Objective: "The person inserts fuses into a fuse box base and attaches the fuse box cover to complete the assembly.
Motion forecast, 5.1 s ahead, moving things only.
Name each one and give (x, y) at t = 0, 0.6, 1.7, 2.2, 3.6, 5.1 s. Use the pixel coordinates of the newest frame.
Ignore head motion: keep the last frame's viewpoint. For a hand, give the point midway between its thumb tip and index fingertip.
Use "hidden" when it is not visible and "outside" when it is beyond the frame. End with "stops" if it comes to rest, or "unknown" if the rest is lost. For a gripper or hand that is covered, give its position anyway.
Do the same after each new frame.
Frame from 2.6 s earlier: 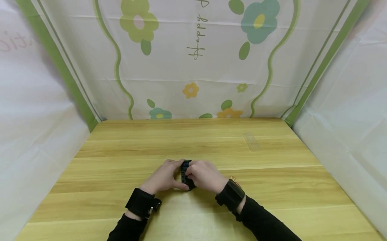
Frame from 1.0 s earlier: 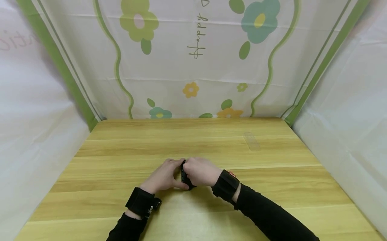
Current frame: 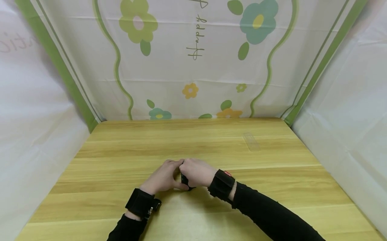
right hand: (186, 182) (185, 181) (190, 173) (185, 176) stops

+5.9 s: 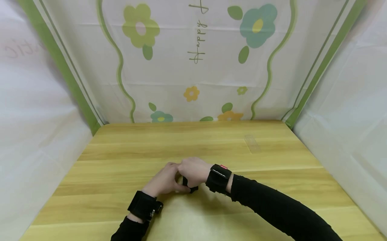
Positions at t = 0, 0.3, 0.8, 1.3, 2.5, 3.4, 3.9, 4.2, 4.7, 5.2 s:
right hand: (186, 184) (191, 179) (193, 177) (200, 172) (226, 163) (232, 175) (234, 179) stops

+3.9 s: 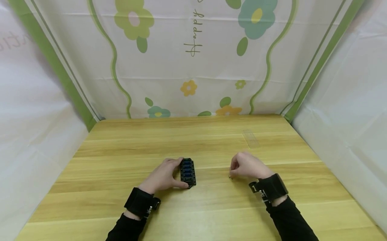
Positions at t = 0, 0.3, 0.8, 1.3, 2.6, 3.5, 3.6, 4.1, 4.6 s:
small blade fuse: (230, 177) (230, 179) (230, 178) (230, 177) (229, 178) hidden hidden hidden (222, 167)
right hand: (232, 175) (232, 177) (232, 177) (232, 177) (231, 179) (232, 180) (231, 180) (229, 176) (223, 170)

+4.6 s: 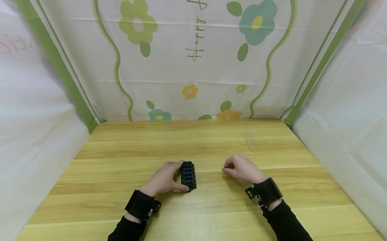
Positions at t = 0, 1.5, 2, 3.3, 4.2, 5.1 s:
small blade fuse: (223, 170) (220, 167) (217, 167) (203, 169) (191, 168) hidden
right hand: (224, 173) (221, 171) (218, 171) (204, 171) (192, 171) (188, 184)

